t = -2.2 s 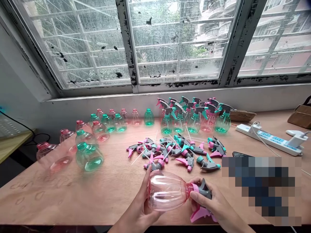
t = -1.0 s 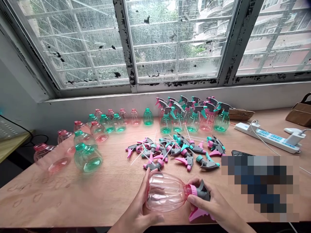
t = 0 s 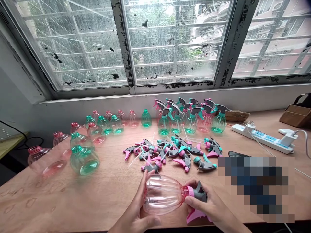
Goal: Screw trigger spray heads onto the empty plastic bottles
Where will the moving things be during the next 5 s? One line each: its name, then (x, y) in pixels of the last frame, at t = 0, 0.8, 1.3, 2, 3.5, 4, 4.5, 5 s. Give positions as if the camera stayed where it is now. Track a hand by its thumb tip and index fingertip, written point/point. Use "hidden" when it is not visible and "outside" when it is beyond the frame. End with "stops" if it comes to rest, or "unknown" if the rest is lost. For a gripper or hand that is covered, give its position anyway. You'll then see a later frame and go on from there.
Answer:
left hand: (158, 218)/(146, 171) (160, 209)/(147, 168) (155, 217)/(145, 172) (152, 220)/(147, 174) (150, 217)/(146, 175) (150, 216)/(146, 174) stops

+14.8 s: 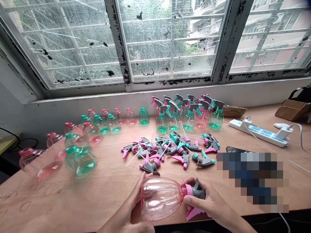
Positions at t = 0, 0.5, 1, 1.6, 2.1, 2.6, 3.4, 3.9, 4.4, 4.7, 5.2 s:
pink translucent bottle: (161, 198) (161, 198) (161, 197) (162, 198) (162, 199) (162, 198) (160, 205) (161, 202) (156, 205) (155, 205) (184, 203)
pink and gray trigger spray head: (196, 197) (196, 197) (196, 197) (196, 197) (196, 197) (197, 197) (205, 216) (201, 218) (196, 220) (196, 214) (225, 190)
left hand: (150, 223)/(144, 174) (150, 223)/(145, 174) (149, 221)/(144, 174) (149, 219)/(144, 174) (149, 217)/(145, 174) (148, 216)/(144, 175) outside/(141, 178) (141, 229)/(143, 179) (140, 202)/(146, 171) outside/(143, 180) outside/(136, 173)
right hand: (184, 197)/(184, 190) (184, 196)/(184, 190) (184, 196)/(185, 192) (184, 196)/(184, 192) (184, 197)/(184, 192) (184, 197)/(184, 193) (187, 226)/(187, 202) unknown

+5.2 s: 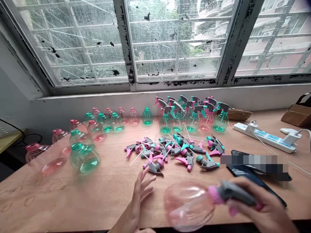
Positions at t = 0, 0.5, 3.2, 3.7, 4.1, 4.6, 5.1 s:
pink translucent bottle: (189, 206) (244, 132) (234, 132) stops
pink and gray trigger spray head: (233, 195) (262, 116) (248, 117) stops
pink translucent bottle: (134, 116) (134, 116) (138, 119) (139, 122) (165, 184) (166, 189) (166, 183)
pink and gray trigger spray head: (197, 150) (197, 150) (194, 144) (194, 143) (256, 150) (215, 178) (205, 188)
left hand: outside/(142, 172) (154, 207)/(146, 170) (141, 113)/(138, 109) (145, 121)/(136, 110) (171, 192)/(170, 165) (178, 208)/(171, 170) (166, 193)/(153, 161)
right hand: (218, 209)/(217, 197) (252, 115)/(260, 117) (200, 150)/(191, 143) (197, 148)/(190, 142) (262, 148)/(237, 143) (213, 180)/(203, 174) (195, 187)/(188, 177)

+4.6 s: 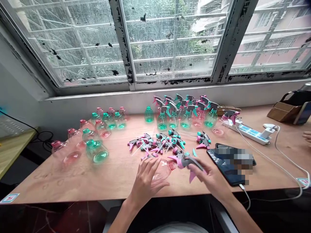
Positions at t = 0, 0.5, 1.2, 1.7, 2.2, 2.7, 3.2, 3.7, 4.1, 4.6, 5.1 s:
pink translucent bottle: (160, 172) (160, 169) (162, 166) (164, 168) stops
pink and gray trigger spray head: (191, 164) (187, 170) stops
left hand: (168, 184)/(163, 159) (160, 175)/(151, 153) (156, 171)/(149, 152) (160, 179)/(150, 153) (163, 180)/(151, 153) stops
right hand: (191, 165)/(186, 161) (180, 170)/(177, 164) (178, 173)/(178, 167) (179, 170)/(179, 163) (180, 170)/(180, 166) stops

